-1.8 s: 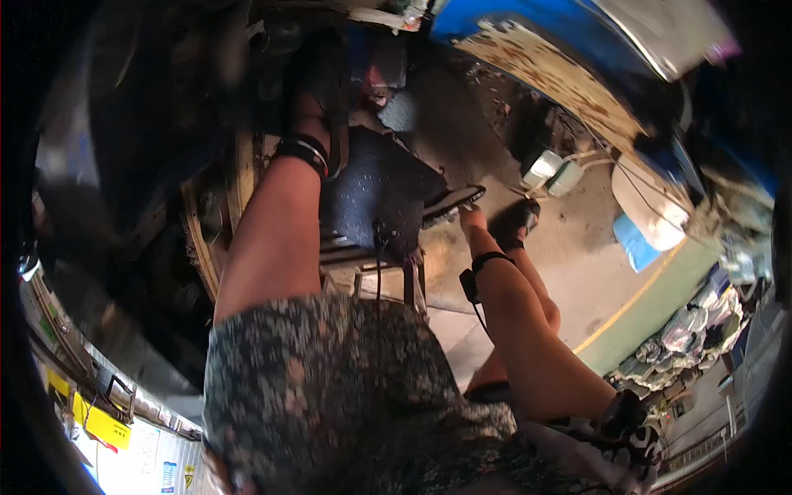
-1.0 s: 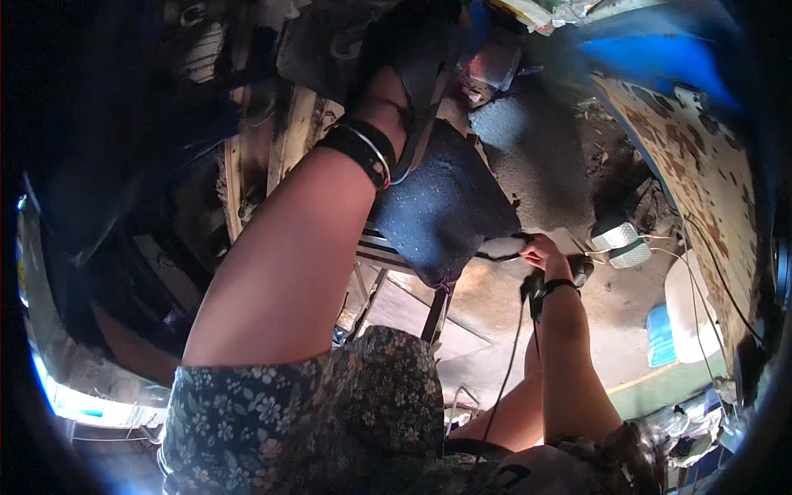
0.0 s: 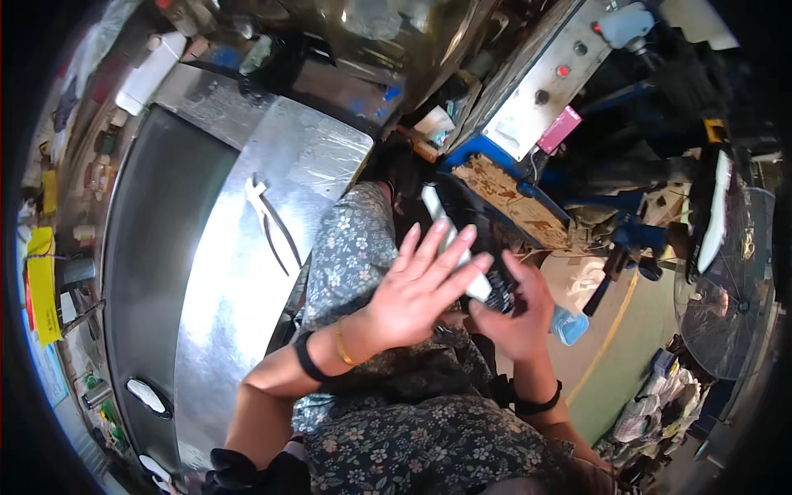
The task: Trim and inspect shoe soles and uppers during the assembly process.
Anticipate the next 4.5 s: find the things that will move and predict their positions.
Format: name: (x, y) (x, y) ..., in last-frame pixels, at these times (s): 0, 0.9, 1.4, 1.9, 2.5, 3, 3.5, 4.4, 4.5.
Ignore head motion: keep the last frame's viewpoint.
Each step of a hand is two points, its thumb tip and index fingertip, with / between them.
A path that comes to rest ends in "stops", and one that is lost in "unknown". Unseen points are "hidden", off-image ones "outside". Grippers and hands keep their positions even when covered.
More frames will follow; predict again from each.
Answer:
black patent shoe on green last: (468, 245) (311, 370) (318, 370) (345, 344) (332, 332) (320, 321) (291, 368) (322, 292) (318, 289)
left hand: (444, 298)/(481, 258) (294, 402)/(265, 319) (299, 388)/(270, 326) (349, 378)/(296, 337) (263, 282)/(286, 238) (260, 273)/(292, 260) (224, 307)/(271, 291) (243, 257)/(282, 236) (245, 256)/(281, 235)
right hand: (476, 305)/(506, 257) (389, 376)/(409, 339) (394, 361)/(415, 357) (381, 349)/(399, 302) (387, 375)/(378, 336) (379, 374)/(394, 317) (363, 411)/(347, 421) (396, 310)/(380, 287) (394, 306)/(375, 285)

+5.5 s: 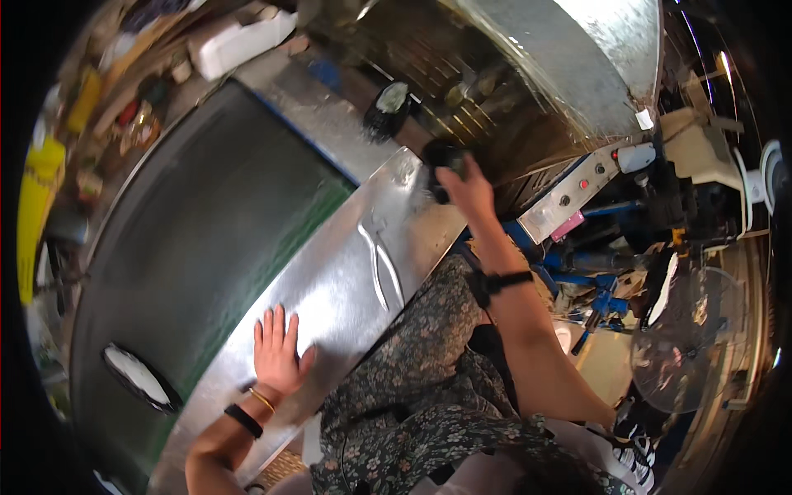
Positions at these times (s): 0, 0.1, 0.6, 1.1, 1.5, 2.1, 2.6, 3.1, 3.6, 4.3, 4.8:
black patent shoe on green last: (443, 167) (436, 139) (407, 123) stops
black patent shoe on green last: (662, 287) (662, 287) (662, 287) (663, 279) (450, 328) (466, 247) (449, 137) stops
black patent shoe on green last: (140, 377) (140, 377) (140, 377) (140, 377) (140, 377) (136, 364) (138, 356) (438, 370) (463, 373) (467, 302) (443, 349)
left hand: (309, 353)/(291, 318) (303, 361)/(284, 326) (278, 349)/(265, 316) (343, 321)/(337, 300) (437, 308)/(455, 296) (161, 327)/(131, 325) (145, 354)/(150, 348) (375, 401)/(356, 352) (465, 289)/(475, 298) (463, 287)/(461, 263) (450, 312)/(447, 287)
right hand: (444, 171)/(470, 155) (411, 151)/(440, 137) (487, 258)/(493, 237) (643, 293)/(665, 288) (514, 398)/(526, 327) (496, 271)/(486, 255) (389, 320)/(381, 307) (479, 311)/(486, 270) (485, 338)/(478, 310) (452, 290)/(451, 271) (455, 320)/(440, 321)

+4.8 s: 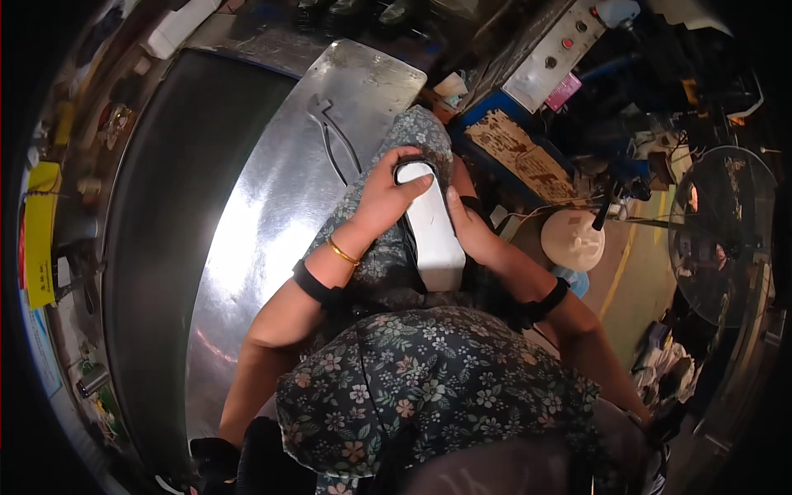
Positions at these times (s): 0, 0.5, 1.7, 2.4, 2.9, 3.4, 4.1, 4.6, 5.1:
black patent shoe on green last: (429, 223) (455, 248) (402, 247) (382, 282) (426, 257) (399, 287) (627, 177) (702, 146) (699, 147)
left hand: (430, 178)/(422, 153) (406, 150)/(410, 147) (394, 125)/(393, 137) (324, 159)/(347, 146) (346, 158)/(360, 176) (353, 198)/(338, 181) (426, 216)/(432, 196) (380, 224)/(384, 217) (379, 220)/(383, 214)
right hand: (445, 195)/(434, 204) (448, 194)/(438, 178) (413, 119)/(413, 120) (397, 246)/(398, 187) (398, 212)/(405, 172) (387, 214)/(394, 169) (590, 219)/(603, 174) (682, 153)/(697, 137) (661, 150)/(682, 139)

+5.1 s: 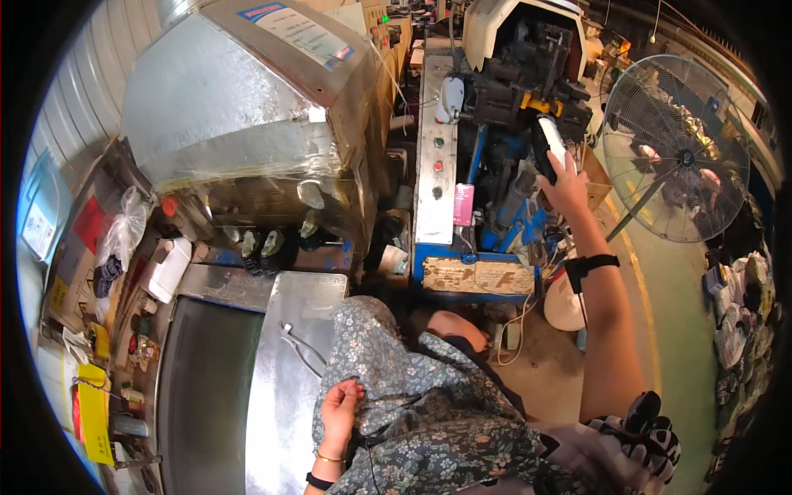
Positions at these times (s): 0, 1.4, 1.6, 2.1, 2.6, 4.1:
black patent shoe on green last: (549, 148) (550, 114) (552, 111) (550, 114) (547, 110) (489, 216)
left hand: (354, 387)/(357, 382) outside/(516, 454) outside/(509, 460) (383, 394)/(371, 365) (390, 405)/(381, 381) (390, 358)/(381, 338)
right hand: (542, 180)/(550, 152) (552, 119)/(556, 99) (553, 119)/(557, 100) (552, 115)/(553, 99) (543, 126)/(548, 103) (489, 281)/(520, 226)

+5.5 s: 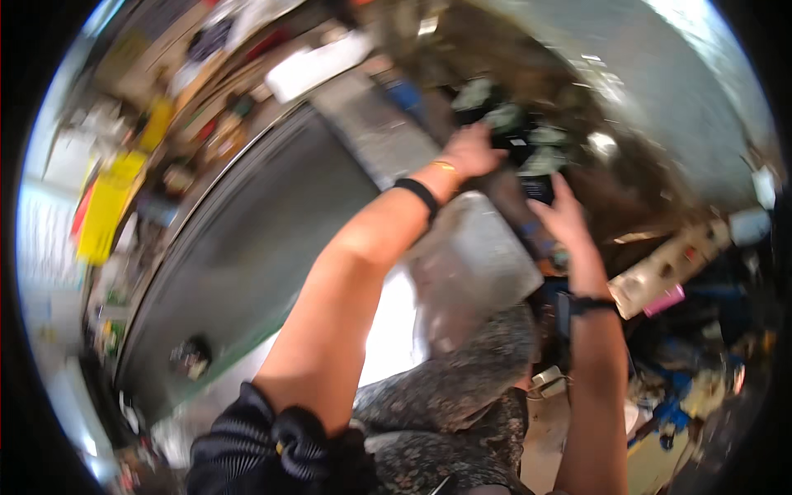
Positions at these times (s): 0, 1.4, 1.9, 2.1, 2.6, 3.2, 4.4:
black patent shoe on green last: (526, 142) (525, 174) (525, 174) (525, 174) hidden hidden hidden
black patent shoe on green last: (191, 356) (200, 315) outside (455, 474) (461, 432) (452, 431) (468, 439)
left hand: (502, 158)/(486, 131) (213, 339)/(211, 335) (426, 409)/(479, 399) (497, 401)/(511, 406) (489, 400)/(502, 366) (472, 399)/(483, 372) (457, 465)/(467, 404)
right hand: (533, 206)/(549, 179) (483, 390)/(482, 377) (487, 479)/(517, 470) (480, 461)/(502, 436) (485, 424)/(496, 406) (472, 412)/(475, 404) (518, 403)/(528, 382)

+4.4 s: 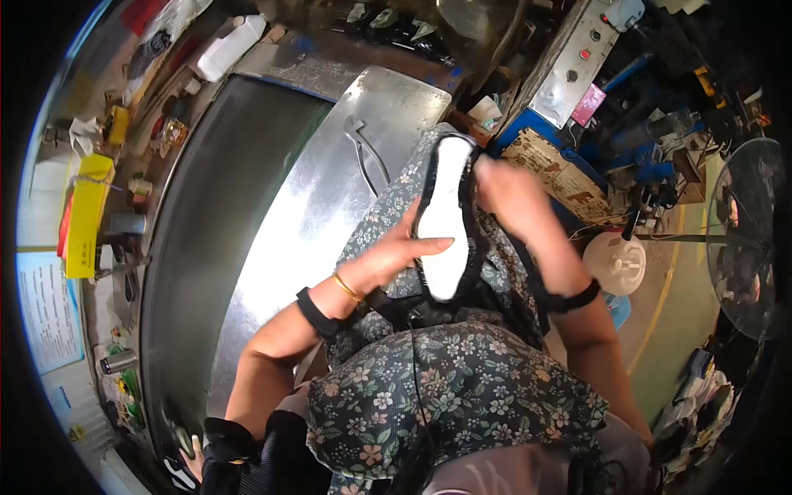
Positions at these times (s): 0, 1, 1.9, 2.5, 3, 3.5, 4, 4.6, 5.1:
black patent shoe on green last: (447, 217) (440, 269) (450, 261) (440, 273) (445, 270) (427, 257) (332, 161) (475, 194) (706, 133)
metal lasting pliers: (365, 153) (497, 241) (469, 257) (465, 281) (475, 257) (490, 142) (431, 132) (373, 127) (373, 127)
left hand: (451, 246)/(435, 203) (442, 280)/(433, 242) (445, 272)/(432, 239) (450, 250)/(444, 248) (455, 267)/(439, 244) (408, 286)/(417, 238) (351, 263)/(324, 201) (473, 257)/(493, 232) (400, 255)/(407, 248)
right hand: (472, 165)/(477, 160) (505, 260)/(516, 272) (502, 285)/(515, 283) (477, 306)/(489, 298) (488, 286)/(497, 288) (491, 190)/(492, 193) (375, 158)/(376, 125) (504, 212)/(490, 179) (687, 152)/(703, 139)

